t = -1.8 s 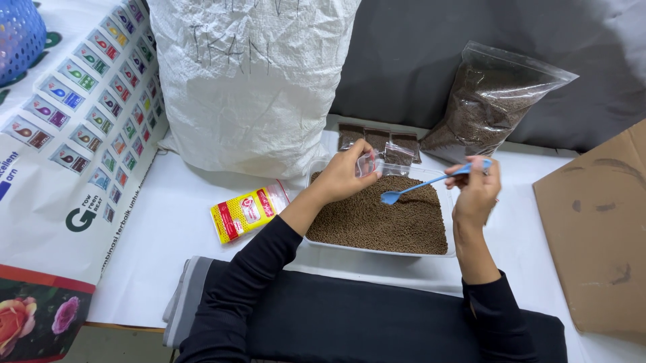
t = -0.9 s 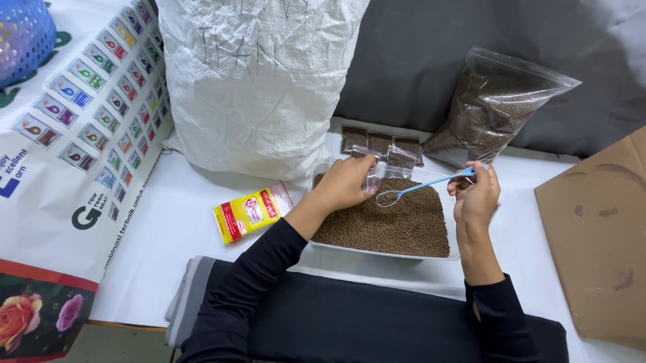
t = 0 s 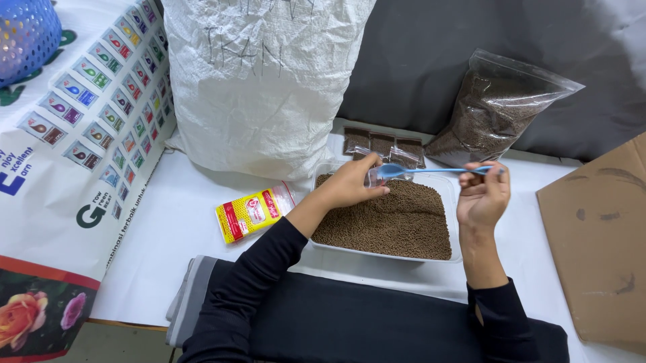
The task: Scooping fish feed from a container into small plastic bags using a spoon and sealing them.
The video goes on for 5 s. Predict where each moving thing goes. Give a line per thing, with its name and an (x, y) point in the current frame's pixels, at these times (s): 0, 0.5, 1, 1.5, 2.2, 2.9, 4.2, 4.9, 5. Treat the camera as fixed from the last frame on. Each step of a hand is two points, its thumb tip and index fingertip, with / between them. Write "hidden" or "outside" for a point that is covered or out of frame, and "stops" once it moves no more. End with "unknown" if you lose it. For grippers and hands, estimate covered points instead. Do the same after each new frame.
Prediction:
blue plastic spoon: (436, 171) (443, 185) (426, 187) (430, 183) (444, 181) (421, 188) (454, 174) (426, 186) (426, 188)
small clear zip bag: (376, 178) (358, 175) (373, 172) (374, 187) (372, 179) (373, 177) (359, 166) (372, 180) (372, 185)
left hand: (386, 193)/(383, 172) (383, 161)/(381, 155) (388, 185)/(384, 168) (371, 196)/(376, 173) (377, 193)/(374, 172) (373, 189)/(373, 169) (380, 163)/(374, 153) (370, 184)/(374, 168) (368, 186)/(374, 169)
right hand: (502, 168)/(490, 164) (498, 165)/(487, 164) (462, 166)/(454, 165) (483, 168)/(476, 167) (507, 169)/(495, 166) (464, 166)/(452, 169) (520, 179)/(506, 176) (465, 167)/(458, 167) (474, 169)/(465, 168)

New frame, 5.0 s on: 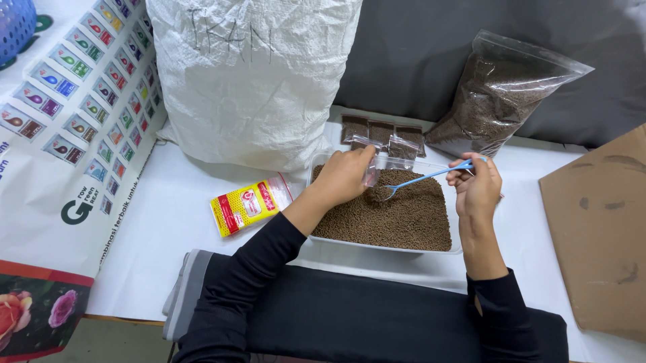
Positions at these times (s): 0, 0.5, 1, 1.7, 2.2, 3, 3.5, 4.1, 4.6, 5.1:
blue plastic spoon: (426, 177) (426, 165) (446, 165) (426, 175) (429, 166) (449, 176) (434, 177) stops
small clear zip bag: (370, 174) (373, 178) (358, 170) (369, 168) (373, 178) (363, 174) (365, 168) (388, 194) (385, 193) (401, 178)
left hand: (366, 176)/(372, 158) (370, 186)/(375, 166) (382, 161)/(379, 153) (372, 175)/(376, 159) (369, 186)/(377, 167) (384, 159)/(380, 150) (381, 144)/(392, 139) (402, 177)/(430, 179) (394, 164)/(419, 164) (400, 195)/(403, 163)
right hand: (476, 157)/(467, 156) (478, 152)/(468, 150) (515, 160)/(500, 156) (475, 156)/(464, 153) (496, 154)/(480, 149) (518, 162)/(507, 158) (496, 154)/(488, 162) (399, 191)/(411, 152) (383, 214)/(399, 214) (396, 198)/(401, 173)

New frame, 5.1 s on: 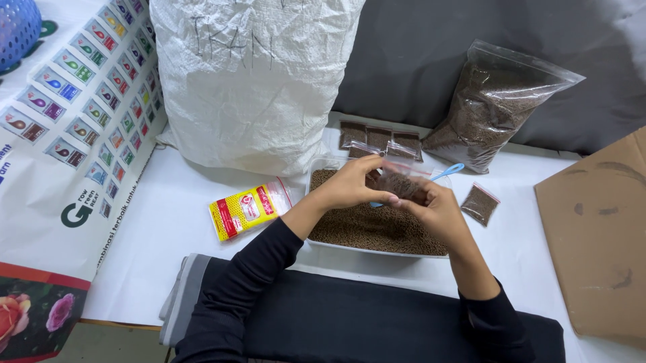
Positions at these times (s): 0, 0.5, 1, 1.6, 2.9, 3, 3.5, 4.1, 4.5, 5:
small clear zip bag: (398, 184) (394, 168) (393, 163) (390, 165) (389, 148) (389, 148) (398, 156) (392, 164) (394, 162) (388, 170)
left hand: (396, 201)/(400, 170) (387, 181)/(384, 162) (382, 157)/(384, 163) (376, 147)/(382, 148) (380, 171)/(373, 162) (379, 171)/(373, 161) (385, 173)/(380, 165) (376, 156)/(378, 155) (384, 168)/(382, 158) (383, 177)/(379, 158)
right hand: (393, 204)/(397, 179) (385, 192)/(389, 174) (380, 185)/(395, 184) (381, 184)/(392, 180) (407, 164)/(408, 160) (408, 163)/(407, 159) (395, 180)/(398, 174) (399, 185)/(401, 179) (394, 185)/(399, 184) (411, 162)/(411, 157)

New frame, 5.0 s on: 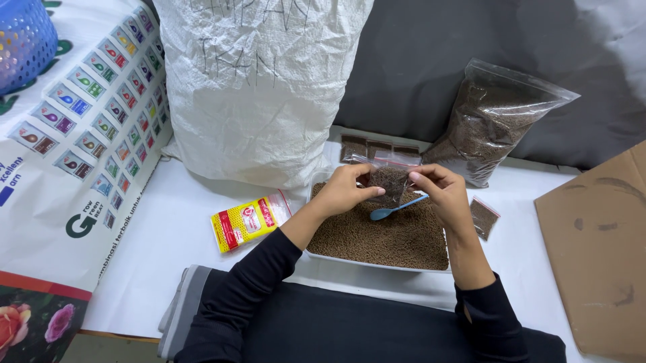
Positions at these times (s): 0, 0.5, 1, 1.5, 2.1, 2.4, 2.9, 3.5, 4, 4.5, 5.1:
small clear zip bag: (390, 183) (395, 179) (390, 184) (396, 170) (394, 175) (394, 175) (395, 176) (393, 181) (386, 201) (384, 206) (383, 206)
left hand: (384, 190)/(380, 171) (385, 188)/(382, 172) (389, 190)/(388, 174) (384, 194)/(382, 179) (384, 196)/(381, 184) (383, 197)/(379, 188) (381, 197)/(379, 188) (384, 189)/(381, 180) (384, 189)/(385, 178) (384, 186)/(385, 181) (388, 189)/(391, 183)
right hand: (412, 175)/(412, 170) (392, 201)/(407, 206) (388, 205)/(401, 207) (393, 195)/(405, 194) (392, 202)/(401, 195) (395, 200)/(405, 196) (393, 200)/(405, 199) (388, 194)/(397, 190) (392, 191)/(392, 183) stops

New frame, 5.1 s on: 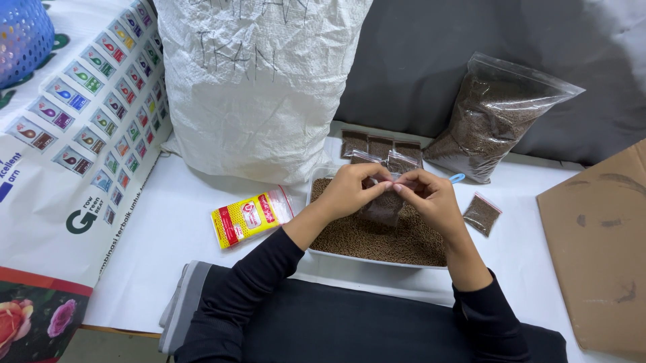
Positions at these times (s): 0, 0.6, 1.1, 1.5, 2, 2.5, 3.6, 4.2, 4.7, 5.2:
small clear zip bag: (384, 203) (384, 195) (386, 192) (387, 191) (386, 194) (383, 183) (392, 177) (398, 169) (402, 178) (414, 182)
left hand: (390, 185)/(392, 179) (386, 176)/(386, 174) (389, 185)/(386, 182) (387, 178)/(383, 177) (390, 180)/(386, 181) (377, 163)/(374, 164) (394, 189)/(386, 163) (390, 194)/(378, 177) (408, 171)/(398, 167) (404, 161)/(398, 169)
right hand: (395, 187)/(397, 181) (397, 185)/(400, 179) (394, 187)/(398, 187) (399, 184)/(402, 183) (395, 184)/(398, 186) (404, 176)/(404, 176) (422, 167)/(421, 168) (394, 198)/(400, 184) (404, 186)/(409, 180) (420, 175)/(410, 175)

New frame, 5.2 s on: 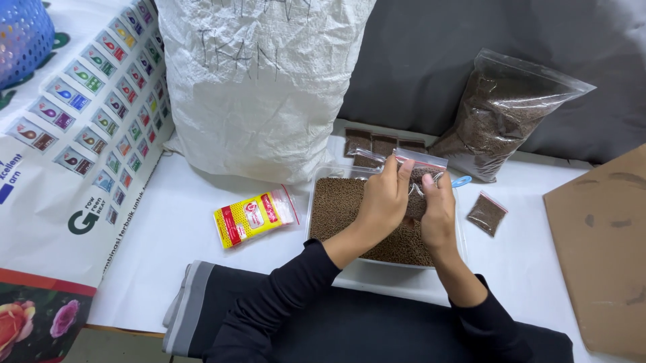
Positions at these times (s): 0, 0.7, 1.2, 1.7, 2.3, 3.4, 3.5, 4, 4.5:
small clear zip bag: (418, 183) (417, 182) (413, 172) (430, 169) (421, 186) stops
left hand: (408, 161)/(402, 169) (416, 174)/(405, 179) (402, 153)/(401, 163) (430, 176)/(421, 168) (419, 170)/(409, 176) (420, 168)/(412, 180) (435, 175)/(422, 179) (433, 178)/(415, 188) (417, 168)/(410, 181)
right hand: (424, 175)/(414, 175) (423, 180)/(420, 194) (422, 173)/(415, 174) (440, 173)/(439, 175) (441, 168)/(424, 182) (453, 170)/(438, 175) (459, 171)/(442, 176) (451, 172)/(433, 182) (440, 171)/(423, 172)

